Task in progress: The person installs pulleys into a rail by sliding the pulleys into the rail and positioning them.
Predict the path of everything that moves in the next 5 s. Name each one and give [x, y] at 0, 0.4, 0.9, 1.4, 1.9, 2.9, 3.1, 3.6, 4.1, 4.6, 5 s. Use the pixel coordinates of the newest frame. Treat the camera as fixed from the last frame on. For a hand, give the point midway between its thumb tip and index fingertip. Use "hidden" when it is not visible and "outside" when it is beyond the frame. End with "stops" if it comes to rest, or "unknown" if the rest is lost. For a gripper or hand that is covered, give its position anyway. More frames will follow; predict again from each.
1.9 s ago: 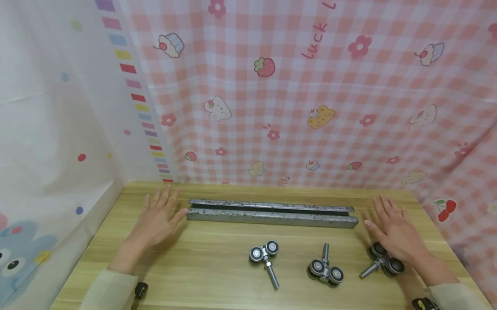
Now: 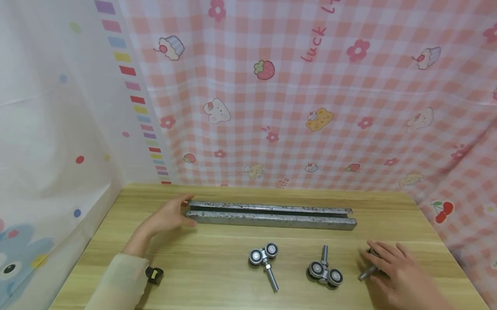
metal four-wheel pulley with threaded bolt: [374, 263] [374, 263] [382, 258] [383, 258] [382, 257] [382, 253] [381, 252] [383, 252] [385, 252] [388, 252] [391, 253]
right hand: [358, 260] [351, 271] [346, 288] [346, 282] [346, 283] [361, 270] [366, 266] [371, 260] [378, 252] [386, 246] [393, 241]

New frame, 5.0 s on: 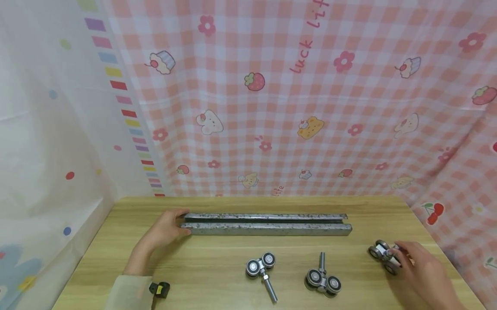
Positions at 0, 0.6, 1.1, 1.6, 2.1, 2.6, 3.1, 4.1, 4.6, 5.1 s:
metal four-wheel pulley with threaded bolt: [386, 257] [387, 256] [384, 253] [379, 247] [378, 240] [376, 234] [370, 230] [361, 227] stops
right hand: [387, 245] [388, 238] [385, 233] [380, 228] [379, 223] [377, 217] [370, 213] [359, 210] stops

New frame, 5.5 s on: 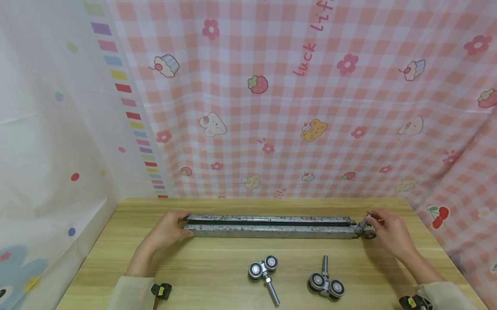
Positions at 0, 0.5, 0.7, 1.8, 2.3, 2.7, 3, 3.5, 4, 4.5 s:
metal four-wheel pulley with threaded bolt: [362, 228] [360, 228] [359, 227] [353, 225] [348, 224] [344, 223] [341, 222] [339, 222] [335, 222] [330, 222]
right hand: [360, 212] [358, 211] [356, 211] [350, 212] [346, 212] [341, 212] [339, 211] [337, 212] [333, 211] [327, 212]

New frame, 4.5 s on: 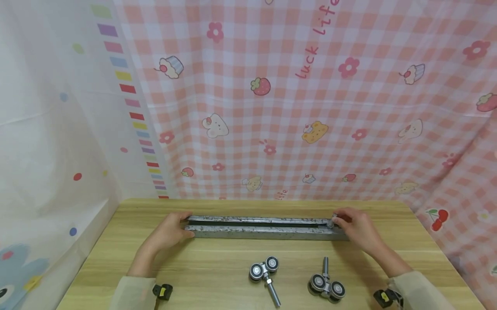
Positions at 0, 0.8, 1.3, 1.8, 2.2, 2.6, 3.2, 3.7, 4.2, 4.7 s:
metal four-wheel pulley with threaded bolt: [331, 224] [324, 224] [319, 224] [313, 224] [309, 223] [305, 223] [297, 223] [292, 223] [287, 222] [283, 222]
right hand: [328, 213] [320, 213] [315, 213] [311, 213] [306, 213] [302, 213] [295, 214] [289, 213] [285, 214] [281, 213]

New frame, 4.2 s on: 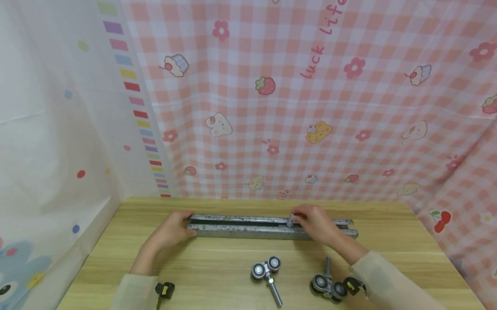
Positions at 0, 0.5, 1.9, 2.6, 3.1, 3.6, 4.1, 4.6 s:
metal four-wheel pulley with threaded bolt: [290, 222] [285, 222] [272, 222] [265, 222] [261, 222] [256, 221] [250, 221] [244, 221]
right hand: [287, 214] [283, 213] [269, 213] [262, 212] [258, 212] [253, 212] [247, 211] [241, 210]

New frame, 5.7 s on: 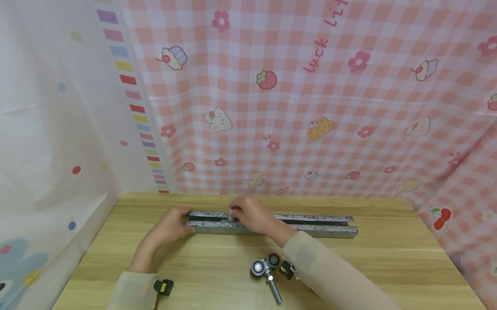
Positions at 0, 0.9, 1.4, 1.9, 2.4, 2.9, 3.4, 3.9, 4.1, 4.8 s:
metal four-wheel pulley with threaded bolt: [231, 218] [222, 218] [218, 218] stops
right hand: [228, 208] [220, 208] [216, 208] [212, 207] [218, 203] [242, 209] [264, 218] [290, 225] [304, 231] [319, 248]

